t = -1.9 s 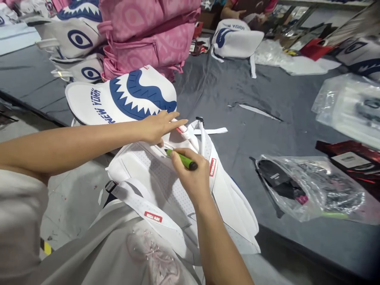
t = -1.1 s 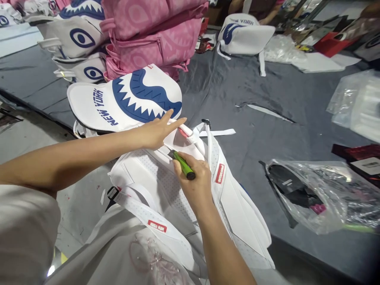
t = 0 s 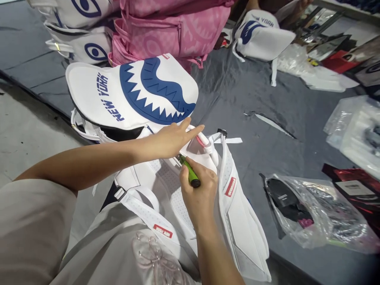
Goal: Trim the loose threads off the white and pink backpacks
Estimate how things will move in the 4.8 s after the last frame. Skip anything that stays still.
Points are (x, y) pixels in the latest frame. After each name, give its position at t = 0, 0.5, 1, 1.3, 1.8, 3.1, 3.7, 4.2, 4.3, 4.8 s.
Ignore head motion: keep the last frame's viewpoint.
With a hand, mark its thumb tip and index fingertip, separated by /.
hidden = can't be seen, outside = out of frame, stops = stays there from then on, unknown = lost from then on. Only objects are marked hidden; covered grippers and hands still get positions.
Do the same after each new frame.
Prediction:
green thread trimmer: (189, 171) (192, 171) (193, 172) (188, 168) (188, 169) (277, 210) hidden hidden hidden (305, 190)
white shark-print backpack: (190, 206) (189, 205) (187, 201) (186, 198) (187, 198) (178, 201) (183, 178) (185, 181) (183, 183) (187, 209)
left hand: (172, 142)/(203, 126) (172, 143)/(203, 126) (173, 144)/(203, 126) (174, 145)/(203, 126) (171, 143)/(202, 127) (174, 139)/(195, 124) (177, 145)/(203, 124) (176, 146)/(202, 125) (175, 145)/(203, 125) (171, 143)/(199, 126)
right hand: (184, 166)/(182, 157) (186, 165)/(183, 158) (186, 167)/(183, 157) (184, 165)/(179, 155) (183, 166)/(178, 156) (262, 189)/(254, 177) unknown

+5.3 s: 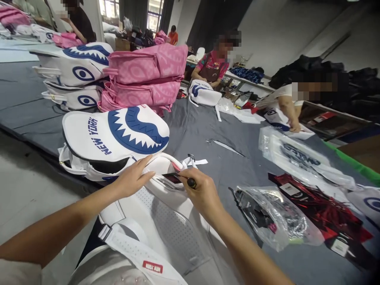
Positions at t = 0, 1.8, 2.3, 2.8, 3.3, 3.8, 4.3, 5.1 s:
green thread trimmer: (189, 181) hidden hidden (215, 217) (204, 187) (195, 207) (214, 199) (197, 192)
white shark-print backpack: (163, 230) hidden (296, 229) (230, 166) (209, 113) stops
white shark-print backpack: (115, 139) (115, 139) (115, 139) (115, 139) (115, 139) (122, 142) (170, 181) (148, 189)

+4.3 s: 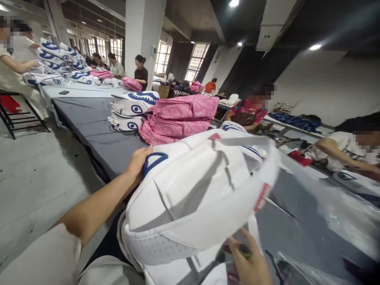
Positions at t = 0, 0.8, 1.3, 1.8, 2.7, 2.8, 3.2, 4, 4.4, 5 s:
green thread trimmer: (242, 250) (221, 233) hidden hidden (232, 239) (229, 250) (227, 256) (216, 220) (215, 221) (219, 234)
white shark-print backpack: (193, 206) (167, 209) (186, 195) (169, 217) (167, 207) (168, 205) (169, 201) (174, 193) (175, 191) (172, 197)
left hand: (163, 139)/(160, 151) (177, 242)/(187, 232) (217, 230)/(211, 230) (213, 203)/(207, 191) (192, 220)/(196, 212) (192, 220)/(195, 214) (193, 224)/(192, 222) (191, 216)/(190, 220) stops
right hand: (222, 237)/(227, 225) (212, 227)/(210, 220) unknown

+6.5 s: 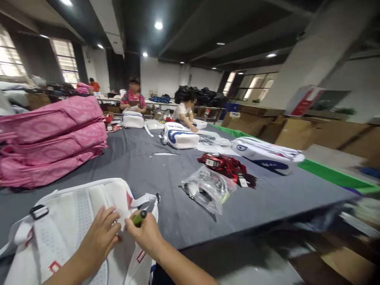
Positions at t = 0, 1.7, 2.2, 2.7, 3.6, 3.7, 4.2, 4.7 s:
green thread trimmer: (138, 218) hidden hidden (121, 243) (122, 238) (120, 238) (119, 242) (118, 238)
white shark-print backpack: (80, 234) (92, 267) outside (86, 284) outside outside (122, 266) (119, 266)
left hand: (115, 230)/(122, 228) (113, 239)/(116, 235) (89, 235)/(93, 202) (97, 232)/(108, 197) (106, 230)/(113, 199) (105, 229)/(113, 200) stops

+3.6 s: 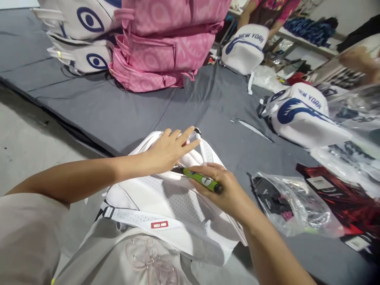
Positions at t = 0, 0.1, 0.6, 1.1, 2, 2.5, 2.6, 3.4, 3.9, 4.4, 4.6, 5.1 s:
green thread trimmer: (201, 179) (196, 176) (191, 177) (192, 174) (183, 171) (182, 171) (182, 171) (182, 170) (177, 180) (174, 182) (171, 185) (174, 180)
white shark-print backpack: (175, 198) (174, 196) (182, 191) (181, 189) (179, 186) (177, 186) (177, 186) (178, 186) (185, 198) (190, 202) stops
left hand: (178, 159)/(198, 140) (177, 157)/(197, 140) (174, 155)/(194, 139) (176, 155)/(196, 139) (174, 150)/(194, 140) (172, 147)/(192, 140) (172, 148)/(192, 140) (171, 149)/(192, 140) (154, 160)/(185, 133) (152, 168)/(182, 134) (152, 160)/(181, 136) (150, 157)/(167, 126)
right hand: (190, 180)/(184, 173) (190, 175)/(183, 169) (186, 173)/(182, 167) (184, 171)/(179, 165) (175, 167)/(173, 163) (175, 166)/(173, 163) (176, 166)/(174, 163) (174, 166)/(171, 165) (169, 175)/(167, 174) (166, 179)/(163, 174) (165, 180)/(161, 175) (168, 177)/(165, 169)

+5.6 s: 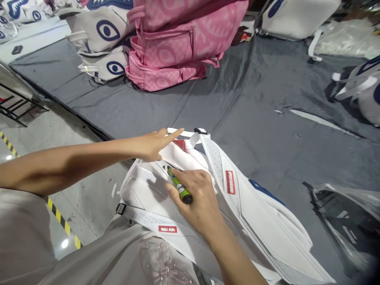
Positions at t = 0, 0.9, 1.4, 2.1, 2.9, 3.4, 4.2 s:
green thread trimmer: (179, 186) (171, 178) (168, 180) (167, 173) stops
white shark-print backpack: (211, 214) (213, 213) (210, 212) (208, 205) (204, 203) (202, 204) (201, 205)
right hand: (168, 183)/(170, 173) (162, 176)/(159, 174) (164, 179)/(160, 167) (161, 173)/(158, 163) (160, 172)/(156, 163) (163, 170)/(160, 161) (162, 172)/(158, 164)

